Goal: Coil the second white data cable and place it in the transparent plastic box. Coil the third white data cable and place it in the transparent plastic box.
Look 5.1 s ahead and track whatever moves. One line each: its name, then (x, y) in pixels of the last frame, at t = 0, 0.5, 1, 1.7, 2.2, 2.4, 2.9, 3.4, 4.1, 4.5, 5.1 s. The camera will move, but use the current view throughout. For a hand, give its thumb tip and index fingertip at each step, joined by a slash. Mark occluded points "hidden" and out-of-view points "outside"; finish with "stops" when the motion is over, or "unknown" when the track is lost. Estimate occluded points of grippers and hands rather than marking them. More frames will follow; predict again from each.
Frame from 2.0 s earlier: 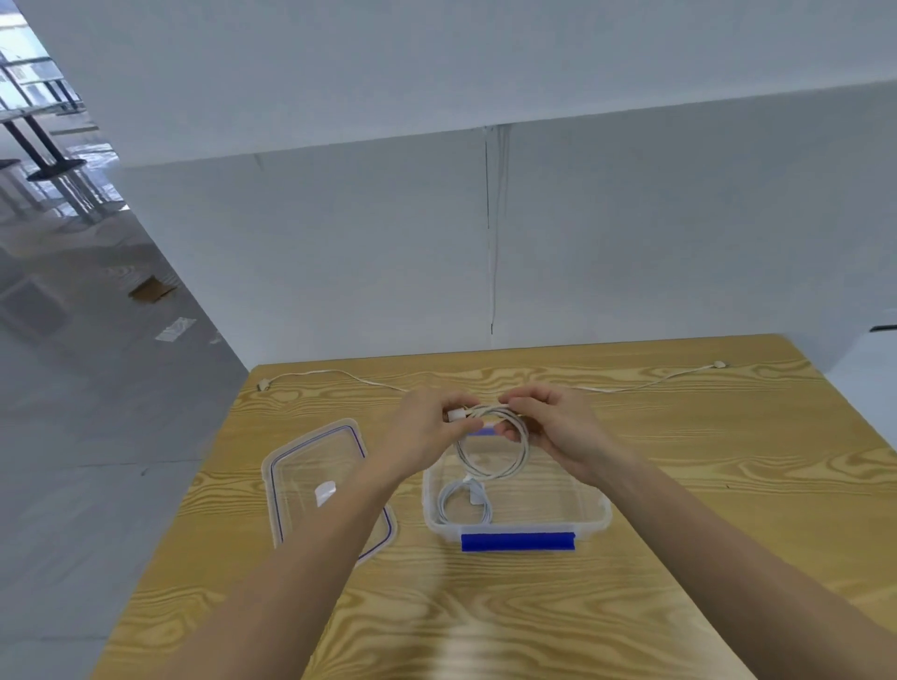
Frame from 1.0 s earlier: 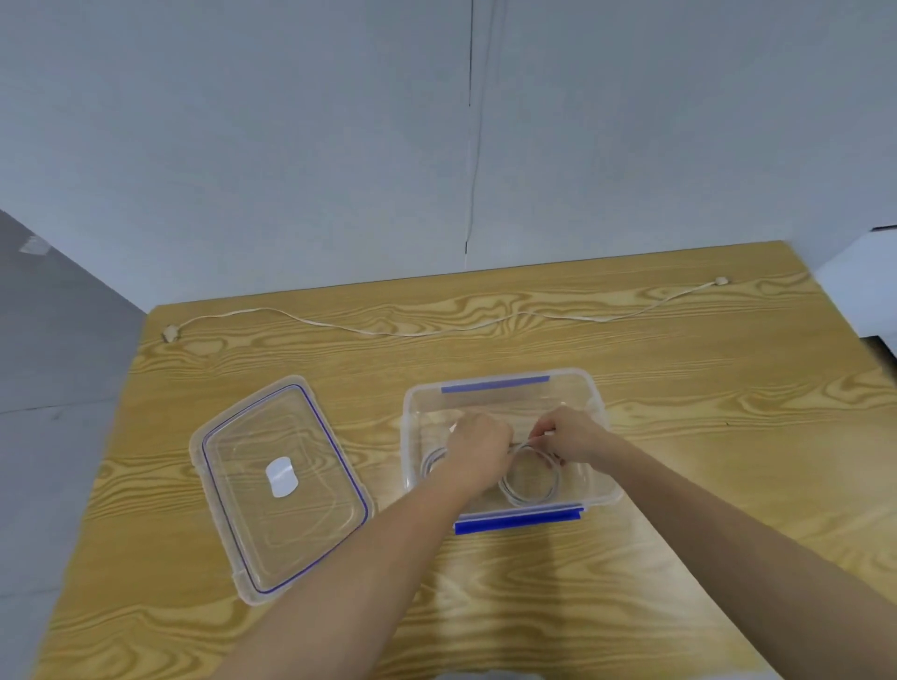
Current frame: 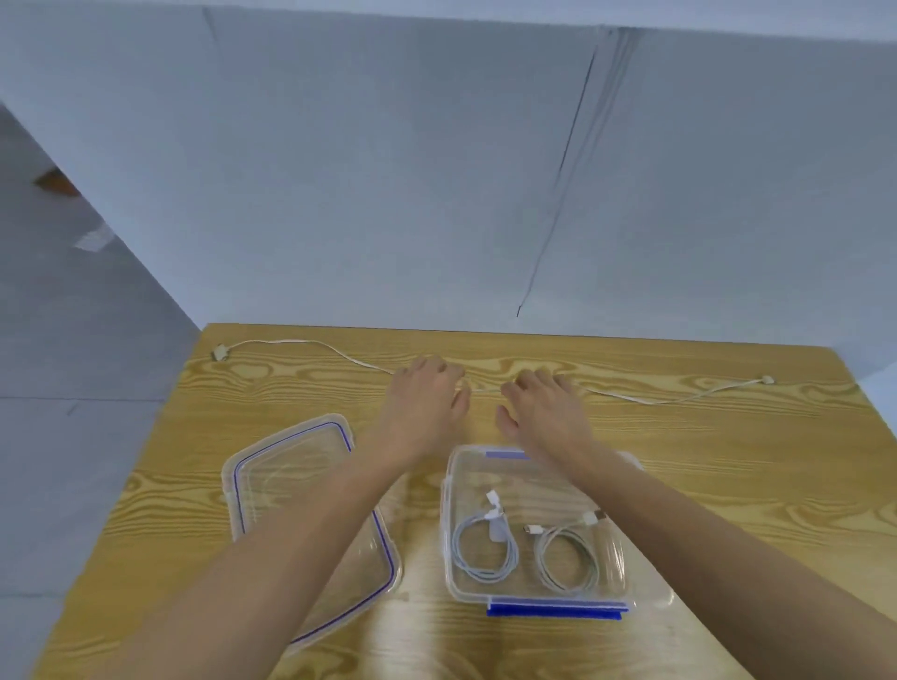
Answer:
flat white cable with wide multi-plug: (485, 390) (485, 390) (384, 367) (389, 347) (453, 237) (514, 223) (668, 206) (752, 238) (812, 261) (819, 297) (812, 304)
left hand: (466, 384)/(460, 372) (350, 345)/(346, 335) (285, 360)/(292, 337) (282, 355)/(282, 360) (360, 286)/(370, 303) (412, 255)/(429, 267) (638, 208)/(675, 230) (830, 252)/(865, 265) outside (883, 274)/outside (860, 436)/(863, 471)
right hand: (509, 424)/(521, 416) (403, 356)/(414, 342) (394, 363)/(396, 352) (462, 326)/(464, 332) (541, 295)/(528, 299) (583, 275)/(561, 297) (769, 255)/(719, 245) (853, 287)/(819, 267) outside outside outside

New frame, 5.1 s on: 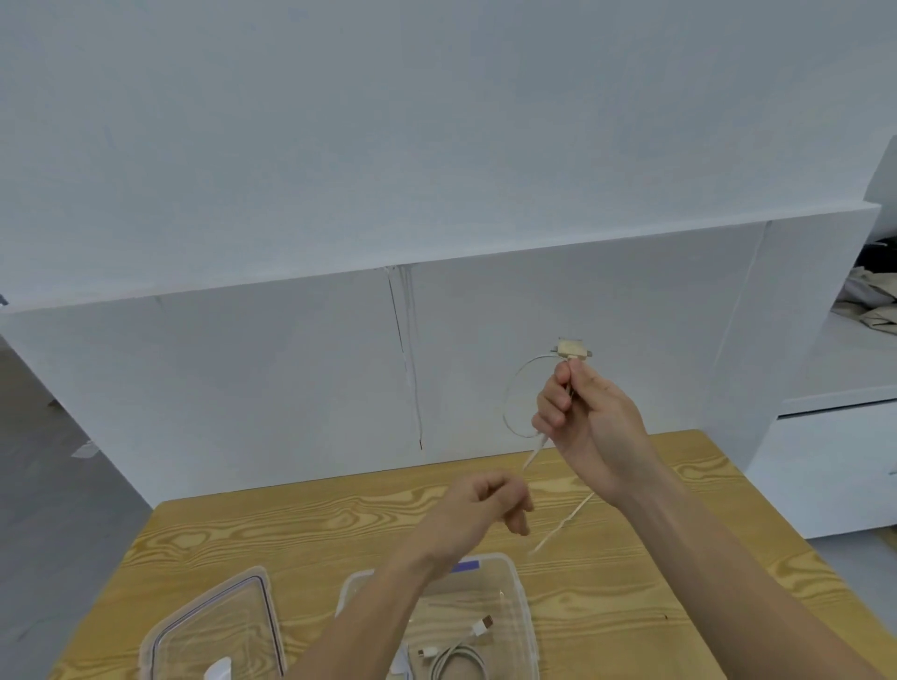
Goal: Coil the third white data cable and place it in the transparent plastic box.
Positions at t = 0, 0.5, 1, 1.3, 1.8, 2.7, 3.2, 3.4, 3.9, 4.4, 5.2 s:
flat white cable with wide multi-plug: (540, 404) (585, 409) (566, 432) (570, 431) (564, 413) (560, 427) (564, 430) (577, 427) (588, 428) (577, 421) (575, 414)
left hand: (528, 487)/(533, 511) (473, 442)/(480, 459) (528, 412)/(544, 406) (555, 413)/(561, 412) (574, 428)/(593, 404) (527, 437)/(546, 459) (544, 446)/(534, 484) (543, 469)/(538, 505) (493, 453)/(500, 460) (566, 424)/(588, 430) (583, 457)/(570, 439)
right hand: (569, 361)/(560, 381) (636, 368)/(628, 389) (600, 401)/(588, 426) (581, 413)/(556, 434) (579, 410)/(542, 421) (592, 391)/(582, 416) (600, 396)/(595, 419) (618, 387)/(609, 410) (625, 393)/(617, 419) (588, 411)/(570, 437) (608, 399)/(595, 416)

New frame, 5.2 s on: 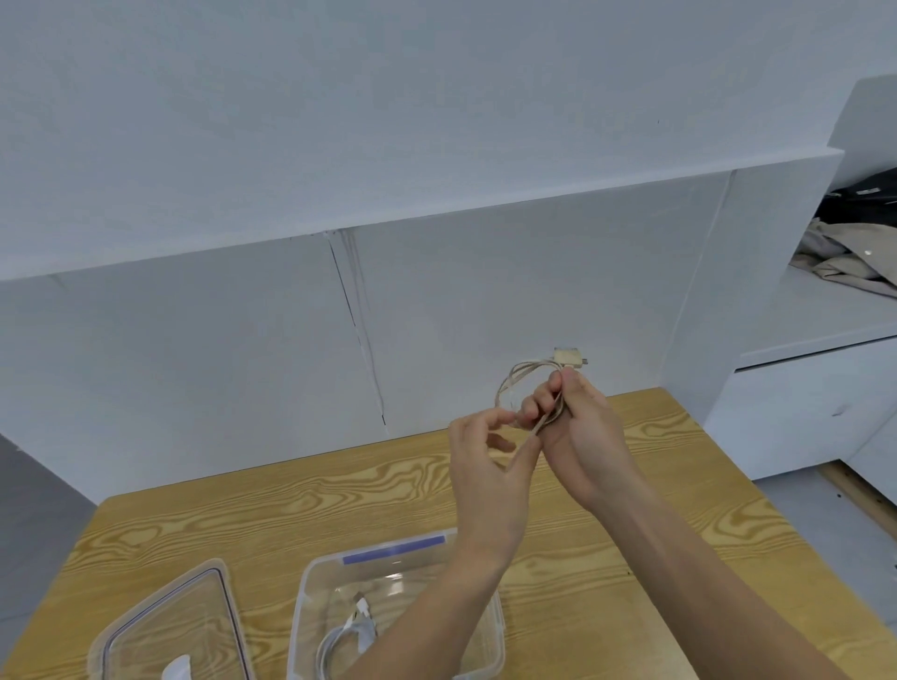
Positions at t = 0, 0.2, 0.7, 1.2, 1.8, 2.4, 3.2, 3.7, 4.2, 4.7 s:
flat white cable with wide multi-plug: (531, 387) (553, 381) (590, 373) (544, 390) (515, 392) (518, 387) (453, 425) (447, 432) stops
left hand: (540, 433)/(525, 416) (523, 464)/(529, 481) (466, 481)/(457, 507) (457, 401)/(469, 400) (522, 409)/(535, 406) (485, 475)/(498, 472) (438, 444)/(445, 441) (443, 453)/(458, 443) (449, 456)/(451, 437) (349, 414)/(368, 419)
right hand: (566, 369)/(552, 389) (591, 354)/(579, 372) (633, 336)/(625, 356) (578, 362)/(567, 387) (533, 370)/(491, 392) (553, 359)/(544, 383) (476, 387)/(476, 414) (474, 393)/(471, 420) stops

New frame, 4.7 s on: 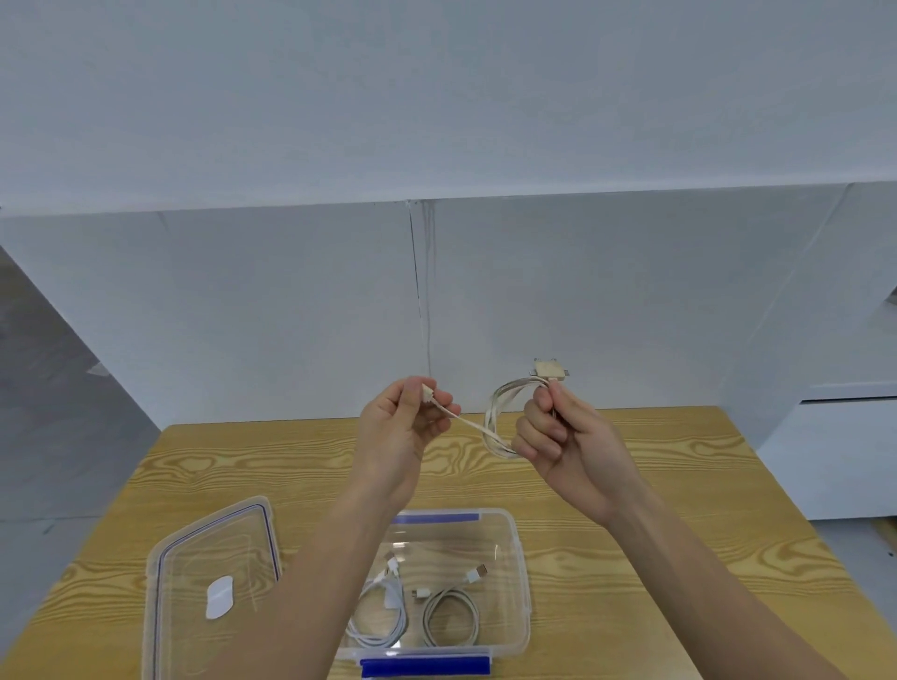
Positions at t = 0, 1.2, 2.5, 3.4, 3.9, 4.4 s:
flat white cable with wide multi-plug: (512, 412) (473, 443) (411, 521) (450, 570) (457, 578) (439, 579)
left hand: (419, 378)/(438, 386) (455, 419)/(464, 388) (393, 505)/(393, 498) (437, 549)/(429, 547) (443, 565)/(436, 567) (403, 541)/(398, 547)
right hand: (547, 383)/(544, 408) (494, 407)/(493, 437) (422, 496)/(411, 509) (466, 550)/(461, 563) (484, 566)/(478, 567) (449, 554)/(458, 565)

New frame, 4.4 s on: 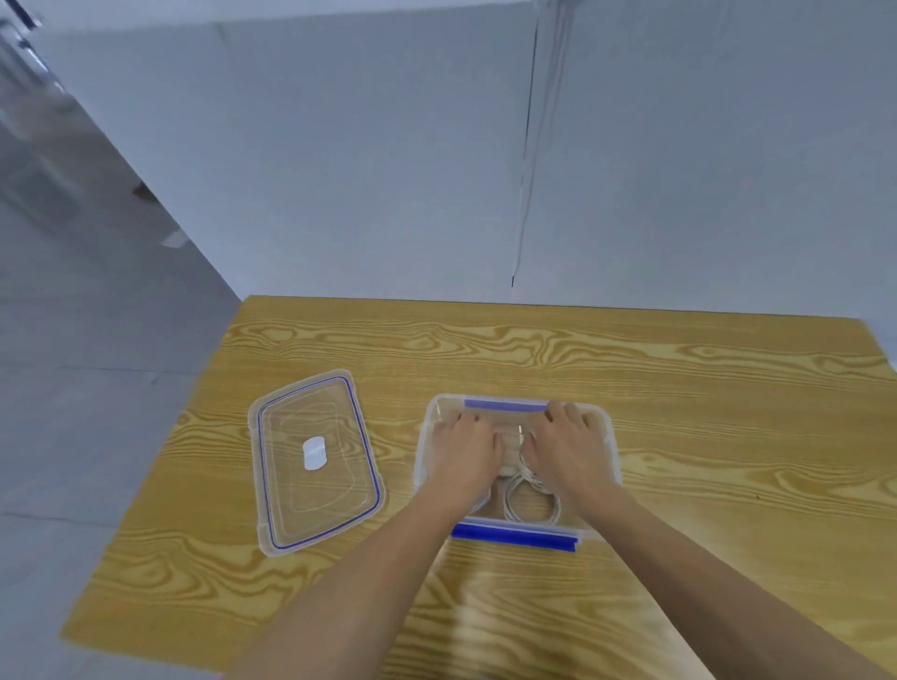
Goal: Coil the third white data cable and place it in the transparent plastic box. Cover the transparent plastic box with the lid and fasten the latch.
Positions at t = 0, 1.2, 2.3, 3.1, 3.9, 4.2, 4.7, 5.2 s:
transparent lid with blue seal: (315, 458) (302, 456) (285, 392) (401, 372) (531, 433) (516, 455) stops
left hand: (495, 425)/(487, 430) (263, 465)/(267, 465) (169, 376)/(189, 366) (263, 293)/(288, 317) (443, 392)/(445, 380) (433, 424)/(434, 416) (435, 422)/(429, 408) (432, 425)/(438, 434)
right hand: (541, 443)/(549, 454) (362, 466)/(371, 454) (379, 366)/(373, 345) (436, 430)/(430, 423) (622, 412)/(612, 400) (596, 431)/(587, 436) stops

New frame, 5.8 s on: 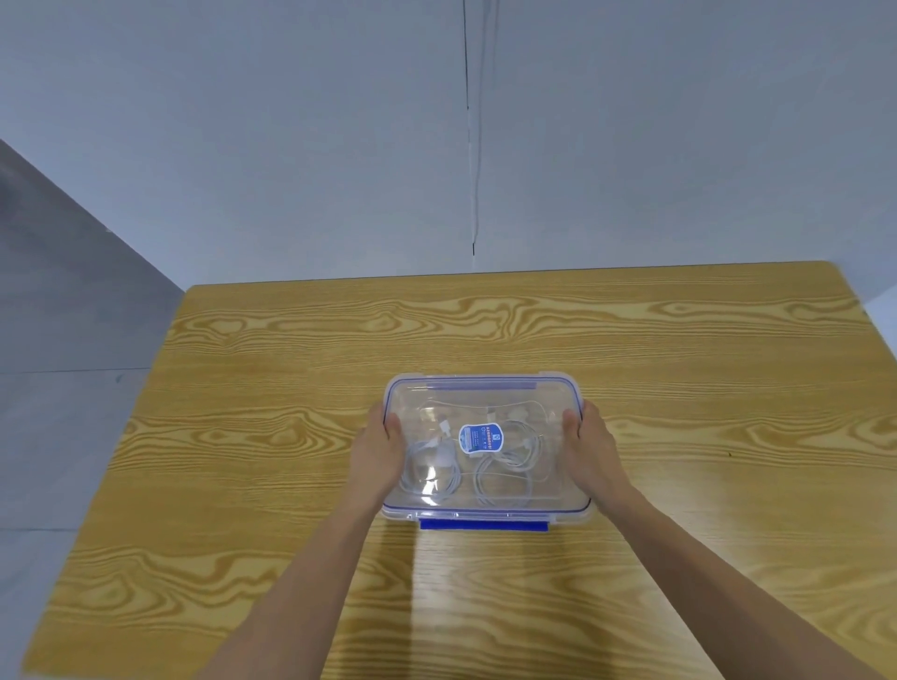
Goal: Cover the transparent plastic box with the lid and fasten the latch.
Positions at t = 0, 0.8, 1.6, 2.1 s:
left hand: (393, 412)/(386, 399) (497, 394)/(483, 347) (493, 403)/(484, 382) (497, 399)/(480, 388)
right hand: (569, 409)/(570, 407) (547, 466)/(616, 470) (494, 490)/(481, 509) (486, 489)/(474, 505)

